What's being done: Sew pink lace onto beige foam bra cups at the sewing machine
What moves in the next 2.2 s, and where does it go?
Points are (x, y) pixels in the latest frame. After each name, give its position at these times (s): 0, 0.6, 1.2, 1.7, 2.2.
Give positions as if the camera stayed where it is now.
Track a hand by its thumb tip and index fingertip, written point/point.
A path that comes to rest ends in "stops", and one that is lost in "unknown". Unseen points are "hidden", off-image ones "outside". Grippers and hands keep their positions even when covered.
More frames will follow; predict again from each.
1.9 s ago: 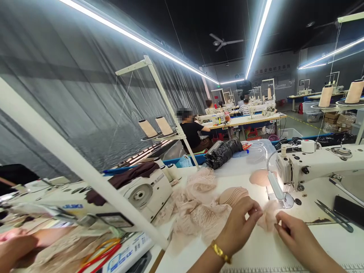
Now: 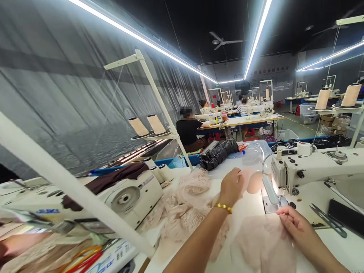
pink lace piece: (263, 244) (269, 243) (251, 212) (255, 212) (254, 210)
beige foam bra cup: hidden (269, 234) (269, 221) (276, 220) (276, 218)
right hand: (280, 212)/(276, 218) (277, 234)/(273, 224) (280, 221)/(282, 232) (292, 221)/(282, 227) (293, 223)/(280, 228)

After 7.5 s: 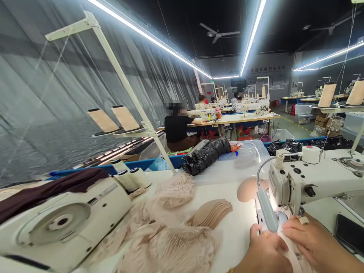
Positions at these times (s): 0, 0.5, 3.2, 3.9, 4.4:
pink lace piece: (291, 252) (293, 253) outside outside outside
beige foam bra cup: (291, 256) (293, 257) outside outside outside
left hand: outside/(281, 259) outside/(286, 252) outside outside outside

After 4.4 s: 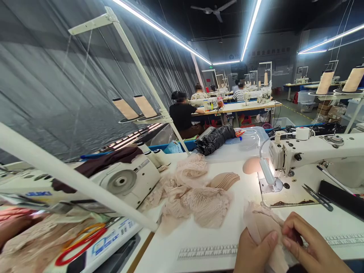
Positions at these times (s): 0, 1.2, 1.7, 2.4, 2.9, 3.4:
pink lace piece: (267, 230) (266, 229) (267, 231) (273, 231) (271, 229) (276, 230)
right hand: (285, 236)/(288, 243) (289, 240)/(291, 253) (290, 229)/(281, 235) (290, 234)/(288, 246) (287, 249)/(280, 262) (292, 250)/(287, 261)

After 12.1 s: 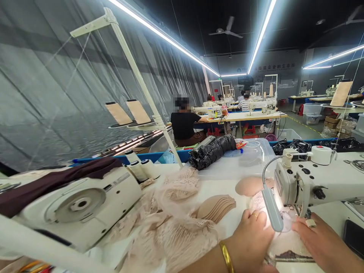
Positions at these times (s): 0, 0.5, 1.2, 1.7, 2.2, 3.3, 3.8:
beige foam bra cup: (283, 243) (278, 250) (282, 241) (284, 242) (285, 241) (283, 238) (284, 235)
left hand: outside/(274, 233) (266, 253)/(269, 247) (270, 236)/(271, 236) (269, 233)/(268, 233) (269, 232)/(269, 233) (271, 236)/(270, 233) (282, 265)/(275, 254)
right hand: (302, 232)/(290, 228) (309, 252)/(309, 255) (294, 231)/(283, 223) (295, 233)/(283, 221) (300, 225)/(292, 216) (300, 231)/(293, 228) unknown

